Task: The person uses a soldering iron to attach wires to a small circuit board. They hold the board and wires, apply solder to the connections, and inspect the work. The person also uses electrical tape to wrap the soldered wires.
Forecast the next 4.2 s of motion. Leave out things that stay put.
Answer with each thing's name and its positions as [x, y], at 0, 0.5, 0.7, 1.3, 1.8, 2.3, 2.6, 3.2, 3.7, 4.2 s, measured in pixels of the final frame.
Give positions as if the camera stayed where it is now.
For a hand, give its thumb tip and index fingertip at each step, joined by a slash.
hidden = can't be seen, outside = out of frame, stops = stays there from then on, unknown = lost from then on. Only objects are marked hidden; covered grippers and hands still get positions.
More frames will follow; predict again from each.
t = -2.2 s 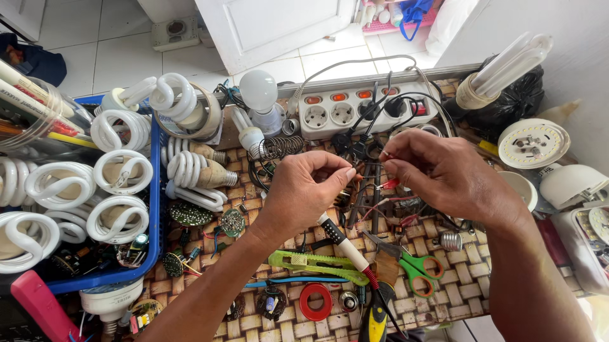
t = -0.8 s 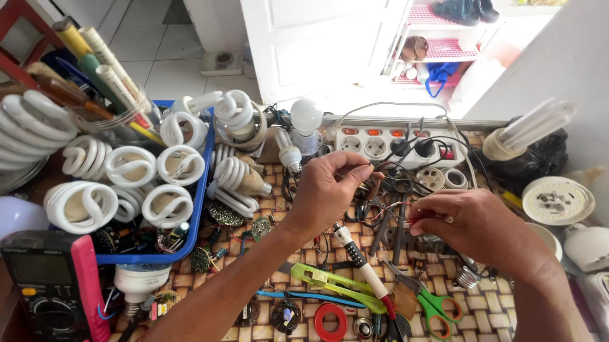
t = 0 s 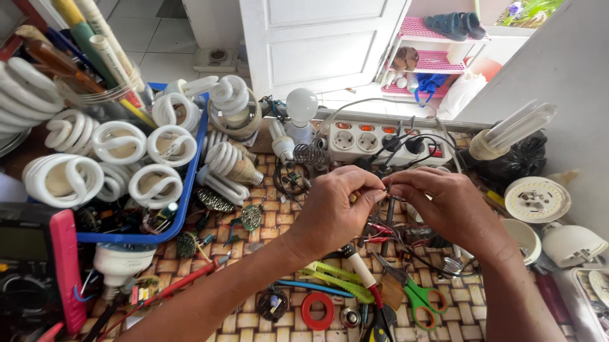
round brown circuit board with yellow transformer: [356, 198] [360, 205] [361, 207] [345, 222] [341, 223] [337, 217] [340, 216] [338, 216] [333, 207] [331, 205]
thin test wires with small clips: [388, 188] [381, 195] [380, 188] [362, 202] [363, 200] [360, 204] [359, 202] [371, 197] [363, 208] [367, 207]
left hand: [381, 192]/[381, 190] [382, 224]/[386, 211] [335, 186]/[337, 179] [332, 198]/[361, 209] [334, 206]/[361, 213] [330, 204]/[353, 202] [334, 200]/[351, 194] [332, 202]/[352, 196] [324, 194]/[346, 188] [322, 192]/[344, 186]
right hand: [395, 191]/[384, 183] [385, 193]/[380, 188] [391, 187]/[389, 181] [374, 196]/[361, 192] [374, 194]/[365, 189] [360, 218]/[361, 199] [363, 205]/[355, 195] [385, 192]/[381, 177] [358, 223]/[357, 207] [369, 223]/[370, 203]

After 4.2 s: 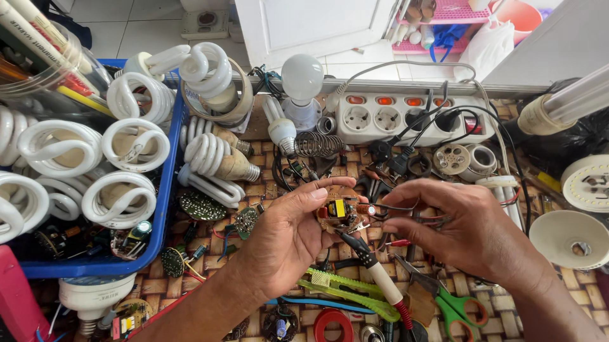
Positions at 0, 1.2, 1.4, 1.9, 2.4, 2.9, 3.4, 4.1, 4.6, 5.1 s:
round brown circuit board with yellow transformer: [339, 210] [349, 204] [350, 204] [343, 200] [351, 206] [353, 205] [337, 196] [288, 178] [312, 216] [288, 193]
thin test wires with small clips: [385, 209] [373, 217] [372, 216] [376, 207] [375, 198] [378, 197] [420, 198] [392, 184] [379, 187] [393, 180]
left hand: [326, 195]/[355, 183] [336, 198]/[349, 177] [336, 199]/[349, 176] [326, 190]/[345, 173] [337, 195]/[354, 180] [339, 196]/[356, 180] [325, 185]/[342, 168] [263, 147]/[316, 149] [304, 190]/[345, 196] [272, 165]/[312, 171]
right hand: [389, 232]/[389, 204] [368, 238]/[371, 220] [367, 237]/[371, 221] [380, 224]/[386, 212] [380, 230]/[375, 209] [392, 219]/[372, 207] [413, 211]/[408, 205] [406, 177]/[414, 143] [381, 198]/[375, 176] [397, 187]/[382, 180]

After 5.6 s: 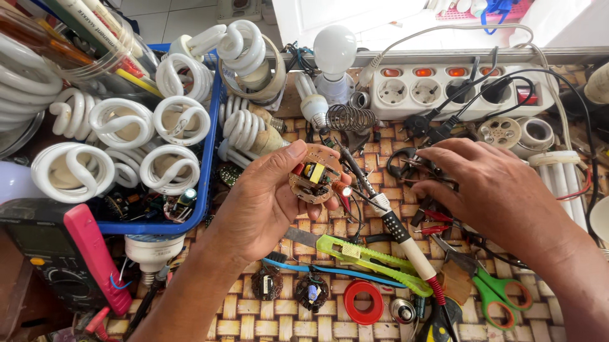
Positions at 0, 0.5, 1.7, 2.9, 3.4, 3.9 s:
round brown circuit board with yellow transformer: [315, 174] [336, 198] [248, 176] [277, 195] [282, 202] [272, 194]
round green circuit board with red and blue wires: hidden hidden hidden [343, 215] [343, 223] [333, 224]
left hand: [302, 146]/[336, 163] [330, 169]/[360, 187] [254, 172]/[249, 158] [284, 191]/[281, 182] [277, 183]/[276, 178] [333, 255]/[330, 204]
right hand: [420, 188]/[425, 152] [416, 190]/[407, 172] [288, 199]/[283, 182] [356, 210]/[347, 213] [360, 219]/[346, 219] [356, 226]/[344, 228]

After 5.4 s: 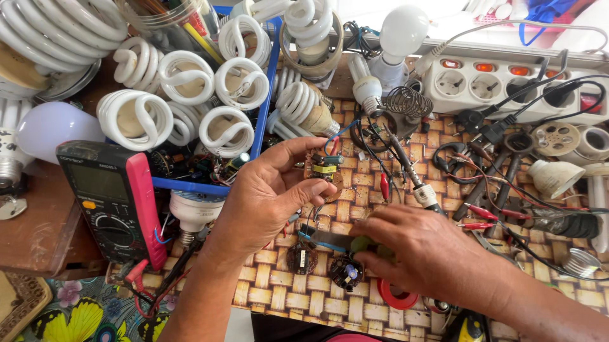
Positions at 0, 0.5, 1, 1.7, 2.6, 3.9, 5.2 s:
round green circuit board with red and blue wires: [324, 167] [331, 175] [324, 173] [311, 162] [320, 166] [416, 192] [420, 191]
soldering iron with white handle: [424, 196] [423, 195] [442, 203] [461, 180] [443, 191] [451, 183] [474, 180]
lime green utility knife: [373, 249] [412, 260] stops
left hand: [324, 186]/[323, 144] [333, 203]/[333, 150] [329, 203]/[331, 149] [328, 173]/[307, 138] [328, 174]/[316, 141] [419, 215]/[418, 174] [429, 210]/[432, 165]
right hand: [359, 257]/[352, 232] [423, 217]/[437, 194] [447, 228]/[444, 188] [463, 199]/[463, 163] [436, 203]/[443, 179] [428, 204]/[426, 190] [441, 193]/[441, 193]

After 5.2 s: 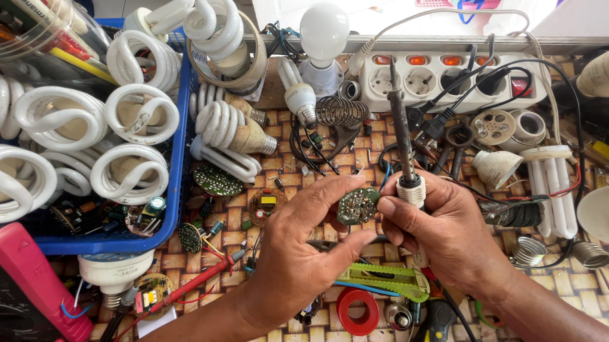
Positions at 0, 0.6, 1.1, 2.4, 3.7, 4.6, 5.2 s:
round green circuit board with red and blue wires: [359, 206] [330, 191] [333, 212] [282, 153] [289, 161] [295, 160] [296, 169]
soldering iron with white handle: [411, 189] [408, 186] [433, 163] [424, 178] [422, 181] [447, 182] [450, 186]
left hand: [368, 230]/[363, 182] [348, 213]/[337, 168] [329, 237]/[361, 191] [289, 169]/[278, 130] [303, 173]/[283, 141] [298, 174]/[286, 151] [295, 191]/[288, 164]
right hand: [383, 203]/[384, 202] [393, 206]/[378, 189] [435, 179]/[426, 145] [412, 186]/[417, 161] [408, 188]/[416, 162] [431, 198]/[438, 159] [435, 204]/[443, 159]

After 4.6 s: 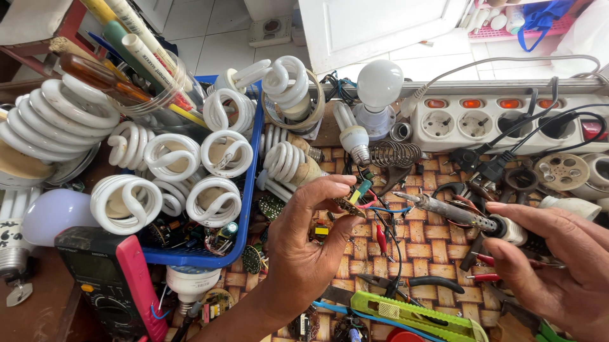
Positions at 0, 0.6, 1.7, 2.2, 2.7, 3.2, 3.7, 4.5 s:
soldering iron with white handle: [506, 230] [509, 234] [494, 227] [480, 222] stops
left hand: [354, 214]/[345, 194] [350, 229]/[346, 206] [348, 217]/[347, 177] [351, 214]/[340, 176] stops
right hand: [488, 244]/[495, 205] [493, 251]/[501, 205] [476, 241]/[485, 203] [463, 230]/[468, 203] stops

